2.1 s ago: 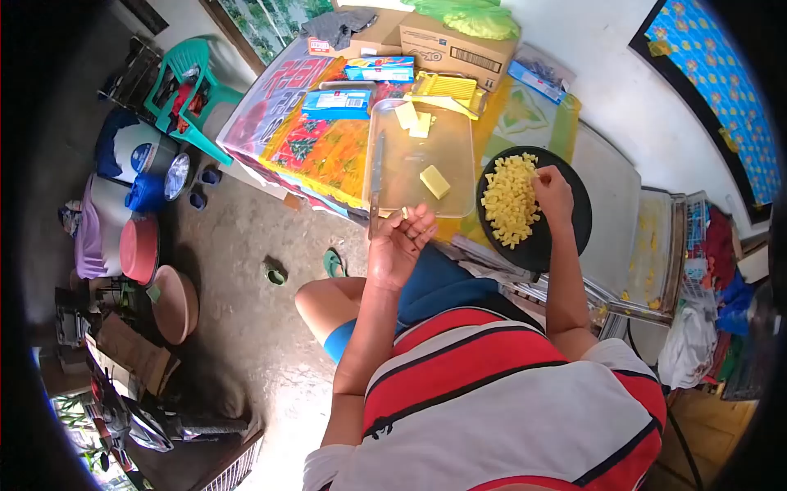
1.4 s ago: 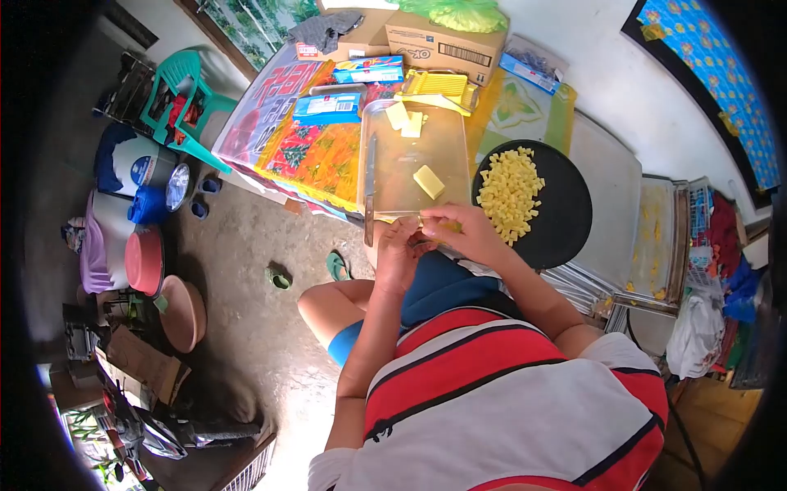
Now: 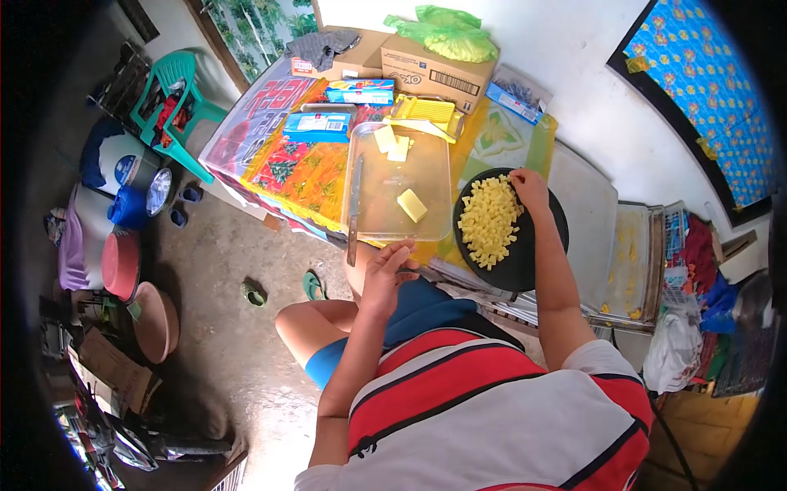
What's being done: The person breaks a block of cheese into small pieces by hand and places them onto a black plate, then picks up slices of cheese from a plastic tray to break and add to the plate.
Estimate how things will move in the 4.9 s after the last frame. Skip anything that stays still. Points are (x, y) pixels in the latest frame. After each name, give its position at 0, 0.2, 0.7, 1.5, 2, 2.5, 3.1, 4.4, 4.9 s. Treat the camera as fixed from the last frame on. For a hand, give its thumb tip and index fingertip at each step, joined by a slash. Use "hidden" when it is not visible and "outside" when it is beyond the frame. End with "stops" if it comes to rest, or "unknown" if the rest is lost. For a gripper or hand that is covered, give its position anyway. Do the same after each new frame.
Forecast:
yellow cheese block: (412, 205) (412, 205) (412, 205) (408, 204) (377, 220) (329, 269) (321, 287) (333, 287) (349, 288)
left hand: (403, 250)/(410, 243) (403, 250)/(409, 245) (401, 250)/(408, 246) (396, 251)/(402, 248) (366, 248)/(370, 240) (333, 280)/(336, 261) (337, 308)/(329, 276) (327, 288)/(339, 273) (339, 288)/(351, 279)
right hand: (515, 176)/(514, 174) (514, 178)/(512, 175) (513, 174)/(513, 173) (411, 217)/(417, 193) (386, 233)/(385, 203) (345, 275)/(334, 240) (338, 289)/(328, 256) (348, 289)/(336, 259) (352, 280)/(343, 262)

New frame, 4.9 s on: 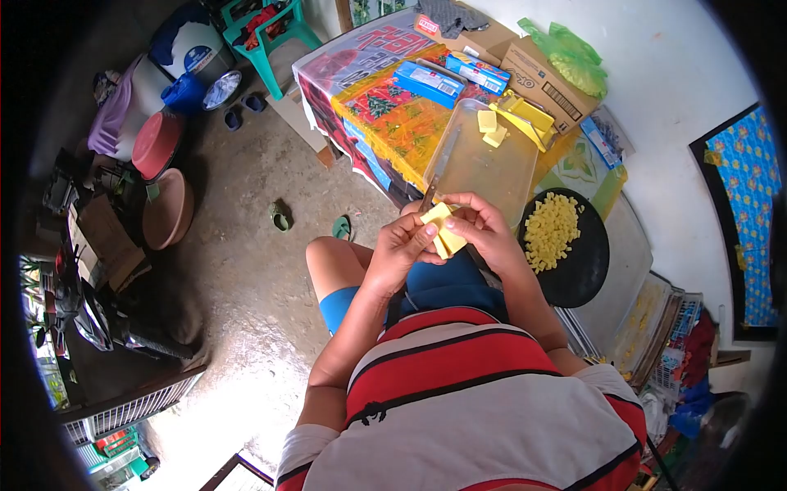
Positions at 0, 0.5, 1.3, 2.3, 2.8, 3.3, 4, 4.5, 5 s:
yellow cheese block: (444, 228) (469, 196) (498, 186) stops
yellow cheese slice: hidden (430, 232) (447, 220) (437, 228) (435, 230) (437, 220) (457, 228) (455, 233) (456, 234)
left hand: (431, 224)/(441, 223) (419, 219)/(439, 205) (445, 229)/(446, 220) (441, 233)/(438, 224) (442, 233)/(442, 225) (428, 216)/(434, 214) (454, 234)/(452, 217) (455, 242)/(451, 221) (456, 242)/(454, 224)
right hand: (449, 222)/(443, 203) (475, 191)/(473, 178) (462, 213)/(454, 193) (456, 215)/(443, 213) (456, 225)/(446, 220) (545, 201)/(547, 195) (574, 199)/(578, 196) (474, 234)/(467, 214) (475, 232)/(468, 218)

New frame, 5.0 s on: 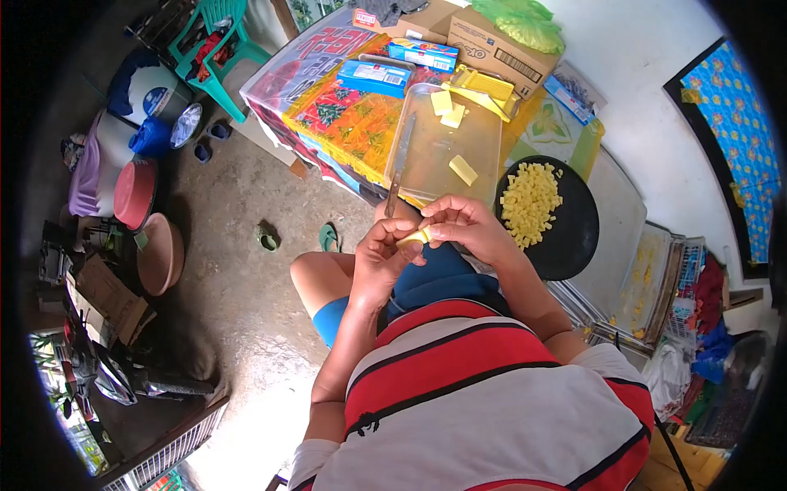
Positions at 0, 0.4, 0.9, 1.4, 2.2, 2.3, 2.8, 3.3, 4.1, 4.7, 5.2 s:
small cheese piece: hidden hidden hidden hidden (465, 197) (504, 176) (550, 178) hidden hidden hidden hidden
right hand: (434, 230)/(425, 216) (519, 173)/(517, 165) (548, 181)/(550, 171) (442, 233)/(433, 215) (471, 198)/(468, 186) (506, 178)/(506, 167) (548, 178)/(549, 167) (438, 237)/(430, 216) (551, 181)/(553, 173) (519, 182)/(520, 172) (437, 239)/(430, 221)

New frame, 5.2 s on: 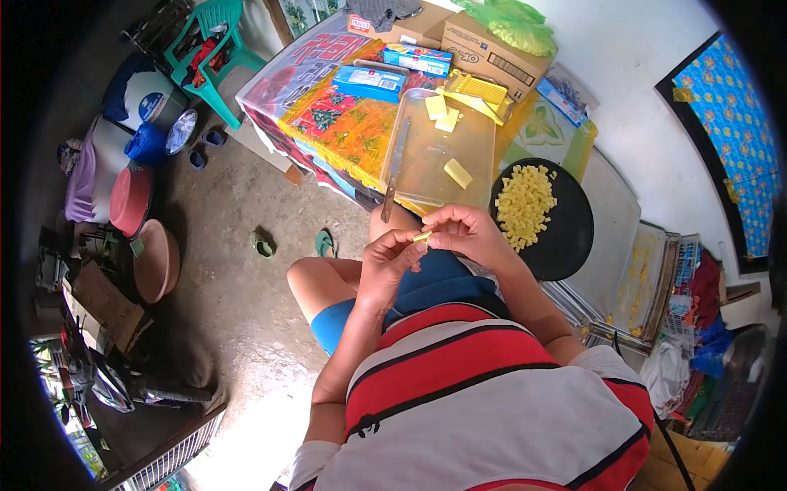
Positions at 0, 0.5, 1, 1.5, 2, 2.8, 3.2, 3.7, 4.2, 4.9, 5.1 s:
small cheese piece: hidden (472, 196) (543, 190) hidden hidden hidden hidden hidden hidden hidden hidden
small cheese piece: hidden hidden hidden hidden hidden hidden hidden (485, 199) (544, 196) hidden hidden
left hand: (420, 246)/(421, 237) (421, 240)/(423, 236) (431, 239)/(429, 235) (429, 249)/(427, 243) (426, 252)/(428, 243) (431, 243)/(429, 240) (433, 240)/(439, 241) (425, 236)/(436, 232) (431, 238)/(437, 229) (414, 239)/(421, 230) (414, 241)/(420, 233)
right hand: (434, 240)/(427, 223) (476, 202)/(472, 191) (541, 192)/(540, 178) (443, 237)/(433, 221) (438, 233)/(429, 221) (547, 190)/(545, 181) (452, 247)/(448, 221) (484, 209)/(481, 188) (538, 199)/(542, 177) (463, 184)/(465, 166) (457, 182)/(460, 163)

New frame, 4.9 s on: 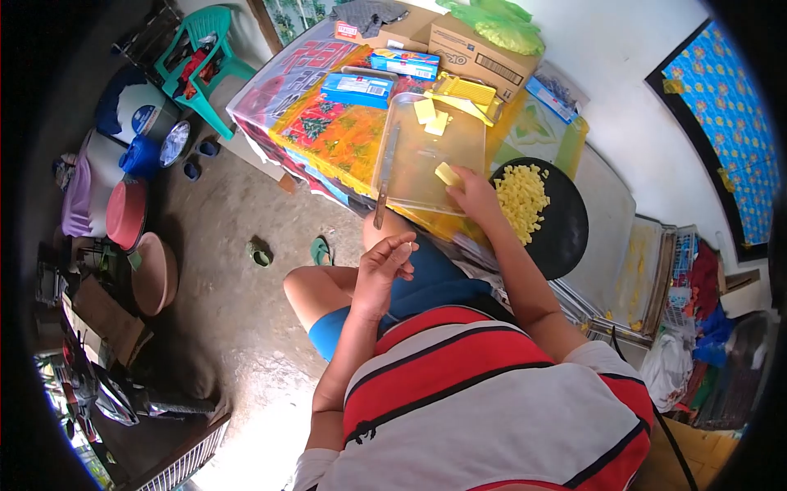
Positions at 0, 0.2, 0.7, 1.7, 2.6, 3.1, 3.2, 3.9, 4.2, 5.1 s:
yellow cheese block: (448, 174) (447, 174) (397, 223) (402, 231) (403, 231) (402, 236) (402, 240) (402, 238) (392, 247) (396, 237)
left hand: (406, 246)/(413, 236) (406, 247)/(412, 238) (392, 233)/(394, 224) (405, 248)/(403, 229) (415, 256)/(405, 223) (404, 248)/(403, 229) (397, 245)/(399, 233) (391, 242)/(398, 231) (366, 231)/(402, 231) (391, 243)/(385, 222)
right hand: (454, 188)/(455, 169) (449, 186)/(450, 166) (404, 239)/(404, 207) (413, 233)/(406, 213) (413, 231)/(407, 215) (413, 238)/(404, 221) (412, 239)/(404, 223) (412, 237)/(403, 215) (408, 255)/(398, 233) (410, 243)/(402, 209)

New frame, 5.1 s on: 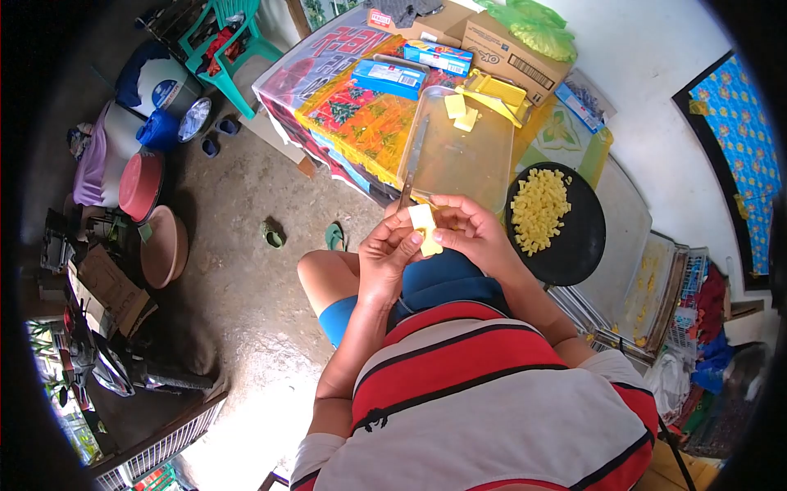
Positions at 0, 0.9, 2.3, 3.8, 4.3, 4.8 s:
yellow cheese block: (424, 228) (427, 227) (437, 228) (464, 215) (462, 207) (463, 178)
yellow cheese slice: hidden hidden hidden (449, 217) (433, 215) (422, 222)
left hand: (418, 234)/(413, 213) (424, 245)/(410, 204) (421, 237)/(419, 212) (444, 198)/(451, 201) (416, 197)/(435, 200) (423, 217)/(425, 209)
right hand: (438, 235)/(432, 201) (439, 246)/(431, 200) (434, 246)/(426, 208) (461, 201)/(453, 198) (464, 194)/(453, 193) (466, 183)/(465, 166)

